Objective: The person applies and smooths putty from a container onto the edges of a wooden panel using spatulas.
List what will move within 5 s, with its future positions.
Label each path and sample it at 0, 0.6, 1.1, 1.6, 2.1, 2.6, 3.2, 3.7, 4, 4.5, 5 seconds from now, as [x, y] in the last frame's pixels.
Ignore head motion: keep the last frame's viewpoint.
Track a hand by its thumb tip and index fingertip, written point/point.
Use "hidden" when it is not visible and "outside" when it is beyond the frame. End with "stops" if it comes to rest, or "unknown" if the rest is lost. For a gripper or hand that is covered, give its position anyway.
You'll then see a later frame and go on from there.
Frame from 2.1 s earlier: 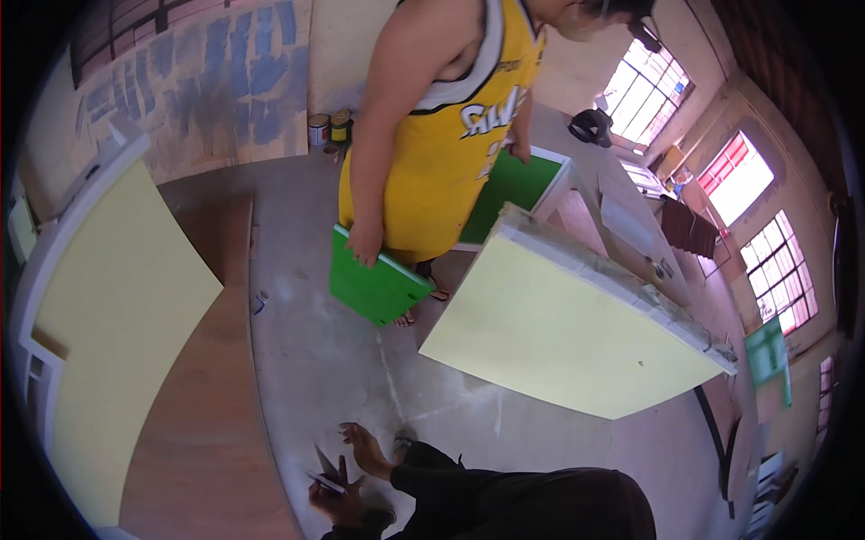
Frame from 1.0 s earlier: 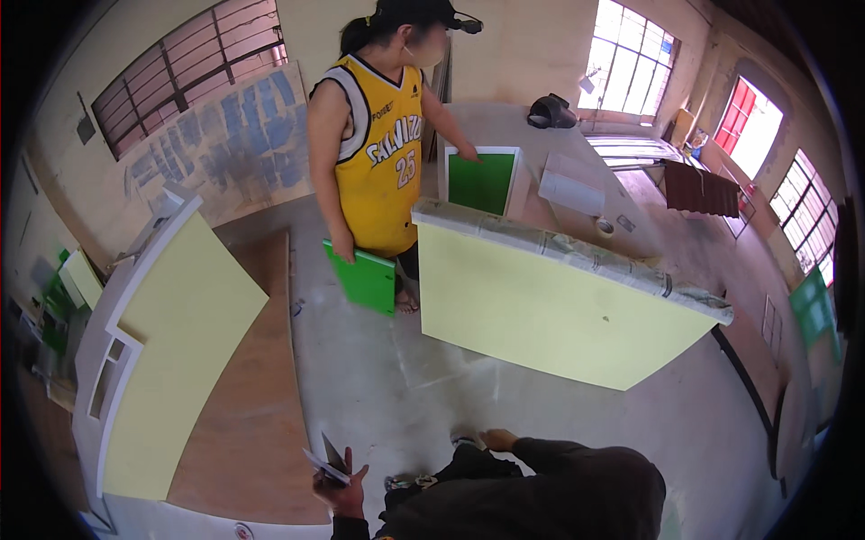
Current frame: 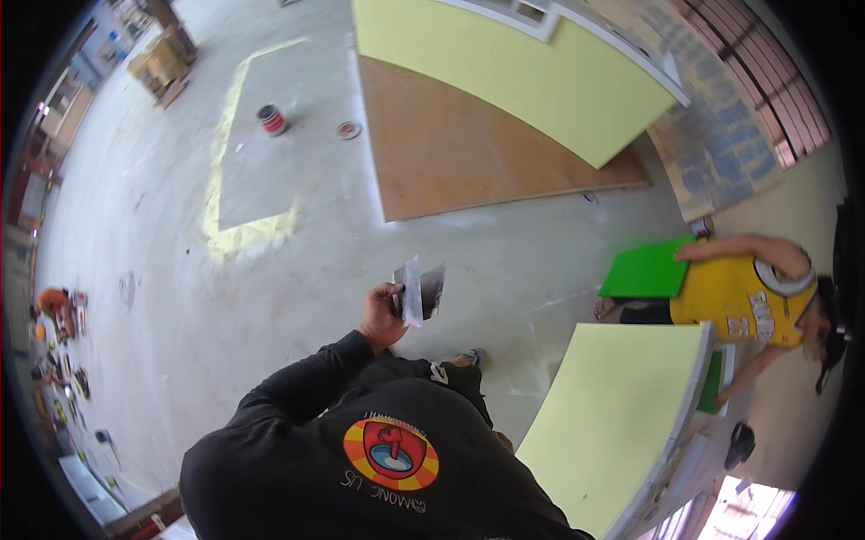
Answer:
metal putty scraper: [409, 293] [273, 298] [243, 244] [228, 197] [197, 139] [189, 103] [154, 100] [147, 102] [152, 91] [163, 80] [175, 73]
metal putty scraper: [431, 290] [284, 286] [252, 235] [240, 182] [218, 115] [199, 85] [167, 84] [168, 79] [175, 74] [189, 55] [183, 62]
left hand: [393, 286]/[414, 283] [261, 300]/[282, 281] [235, 247]/[243, 240] [216, 199]/[225, 193] [191, 142]/[197, 137] [182, 105]/[186, 104] [158, 97]/[159, 99] [145, 92]/[151, 97] [141, 89]/[154, 91] [150, 83]/[164, 81] [172, 73]/[177, 73]
right hand: [483, 439]/[487, 427] [452, 370]/[457, 359] [429, 316]/[428, 303] [292, 170]/[296, 170] [224, 109]/[221, 113] [202, 90]/[196, 80] [173, 88]/[163, 85] [169, 87]/[162, 82] [177, 84]/[168, 78] [191, 59]/[190, 51] [184, 57]/[186, 62]

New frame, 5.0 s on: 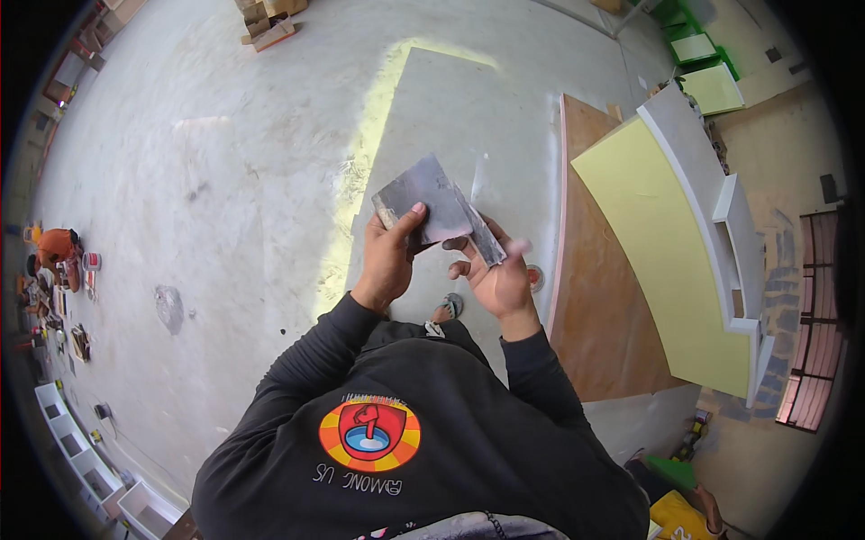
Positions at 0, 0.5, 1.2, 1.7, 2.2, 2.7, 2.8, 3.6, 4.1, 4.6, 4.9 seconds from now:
metal putty scraper: [420, 201] [418, 214] [418, 226] [395, 224] [391, 241] [359, 234] [361, 232] [348, 246] [365, 243] [380, 252] [351, 228]
metal putty scraper: [480, 229] [484, 235] [461, 261] [451, 249] [423, 278] [418, 226] [418, 233] [431, 219] [416, 224] [415, 267] [437, 261]
left hand: [418, 206]/[420, 194] [424, 216]/[429, 216] [421, 230]/[420, 237] [402, 225]/[405, 228] [395, 246]/[394, 246] [364, 233]/[368, 232] [364, 233]/[368, 231] [344, 247]/[350, 240] [365, 243]/[368, 238] [380, 252]/[382, 250] [350, 231]/[358, 235]
right hand: [500, 237]/[470, 210] [476, 239]/[479, 224] [453, 260]/[454, 248] [442, 248]/[442, 244] [418, 272]/[416, 267] [421, 230]/[405, 229] [427, 223]/[399, 222] [438, 217]/[433, 209] [400, 241]/[405, 220] [402, 276]/[399, 255] [434, 266]/[431, 253]

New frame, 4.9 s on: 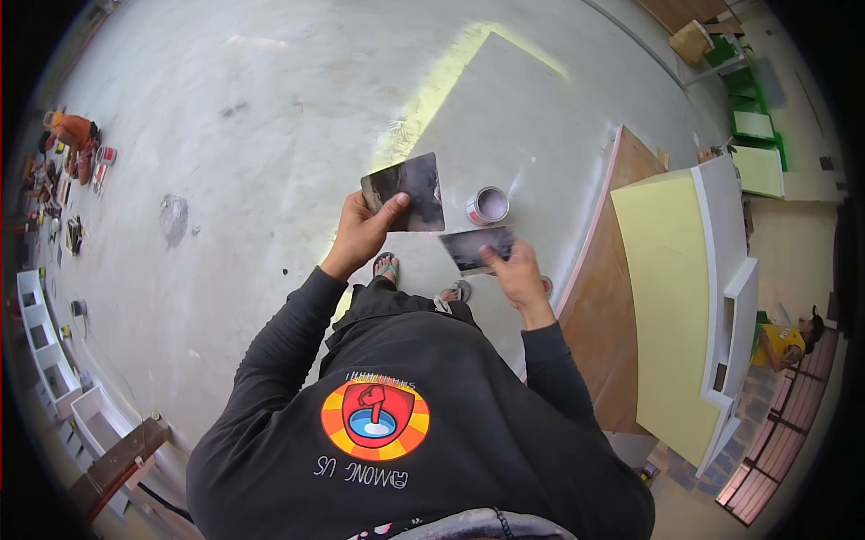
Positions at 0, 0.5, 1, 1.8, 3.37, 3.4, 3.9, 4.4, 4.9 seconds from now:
metal putty scraper: [406, 193] [410, 220] [370, 193] [372, 193] [324, 195] [338, 195] [410, 193] [438, 205] [437, 204]
metal putty scraper: [477, 250] [454, 243] [416, 239] [442, 184] [418, 232] [429, 240] [488, 249] [488, 212] [481, 215]
left hand: [405, 197]/[410, 202] [401, 223]/[394, 233] [363, 192]/[389, 200] [356, 195]/[364, 189] [315, 191]/[315, 191] [325, 188]/[328, 189] [399, 184]/[398, 184] [430, 198]/[429, 200] [432, 196]/[431, 200]
right hand: [473, 254]/[472, 240] [458, 236]/[455, 223] [425, 225]/[415, 219] [439, 183]/[447, 179] [420, 230]/[432, 222] [433, 236]/[445, 229] [493, 249]/[492, 243] [487, 217]/[491, 215] [482, 215]/[483, 213]

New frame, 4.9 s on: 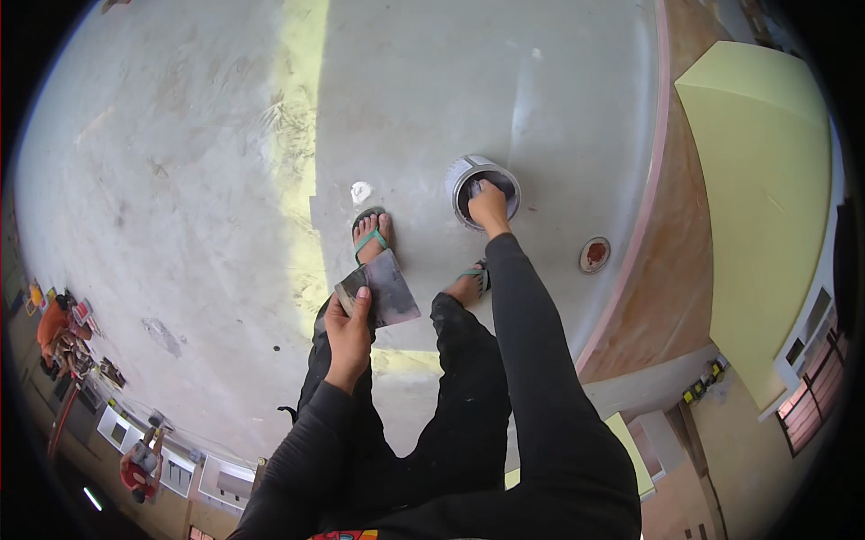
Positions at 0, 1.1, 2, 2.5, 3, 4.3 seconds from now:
metal putty scraper: [378, 290] [471, 233] [423, 231] [383, 232] [410, 197] [479, 358]
metal putty scraper: [477, 190] [500, 260] [480, 230] [491, 190] [499, 241] [576, 363]
left hand: [362, 288]/[367, 281] [457, 215]/[468, 205] [401, 215]/[412, 197] [358, 215]/[369, 192] [393, 183]/[401, 174] [454, 366]/[457, 333]
right hand: [478, 193]/[479, 184] [490, 286]/[488, 275] [476, 244]/[476, 211] [467, 198]/[467, 182] [503, 265]/[499, 231] [567, 382]/[601, 345]

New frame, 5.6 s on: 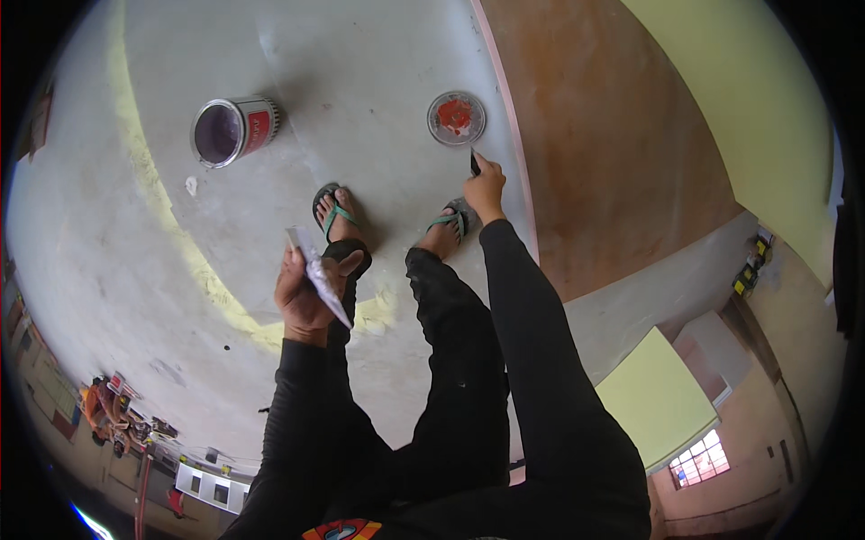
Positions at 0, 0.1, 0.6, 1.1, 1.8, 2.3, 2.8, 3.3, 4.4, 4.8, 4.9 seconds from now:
metal putty scraper: [318, 277] [306, 269] [288, 259] [340, 212] [528, 436] outside outside outside [670, 489] [679, 482] [685, 478]
metal putty scraper: [474, 162] [470, 154] [461, 140] [466, 148] [655, 458] outside outside outside [657, 505] [676, 491] [679, 486]
left hand: [287, 255]/[300, 227] [279, 242]/[292, 222] [267, 230]/[277, 218] [308, 200]/[320, 180] [462, 467]/[496, 392] outside outside outside [678, 487]/[681, 482] [686, 481]/[690, 476] [689, 477]/[693, 472]
right hand: [477, 175]/[478, 150] [470, 169]/[471, 145] [459, 154]/[463, 131] [466, 164]/[462, 134] [616, 464]/[634, 498] outside outside outside [643, 509]/[656, 508] [661, 495]/[674, 495] [664, 489]/[677, 492]

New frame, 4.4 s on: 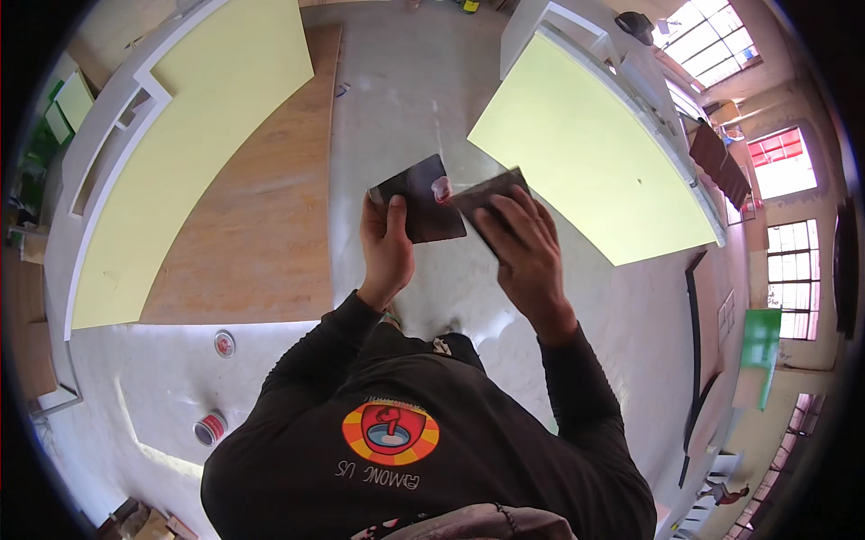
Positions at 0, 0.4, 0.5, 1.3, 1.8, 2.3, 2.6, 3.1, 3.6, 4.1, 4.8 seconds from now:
metal putty scraper: [419, 201] [452, 156] [459, 137] [431, 41] [409, 20] [392, 6] [421, 19] [369, 10] [358, 17] [368, 18] [388, 14]
metal putty scraper: [493, 207] [501, 142] [500, 135] [469, 32] [435, 14] [436, 8] outside outside outside [388, 2] outside
left hand: [393, 195]/[398, 183] [435, 147]/[438, 136] [444, 133]/[446, 121] [419, 38]/[415, 36] [396, 16]/[393, 11] [386, 10]/[382, 12] [412, 19]/[408, 19] [358, 14]/[353, 12] [347, 21]/[339, 21] [357, 19]/[353, 15] [383, 10]/[380, 18]
right hand: [506, 240]/[483, 214] [522, 175]/[501, 151] [522, 164]/[504, 138] [490, 50]/[468, 38] [454, 29]/[434, 14] outside/[437, 3] outside outside [416, 1]/[393, 0] [414, 12]/[393, 2] outside

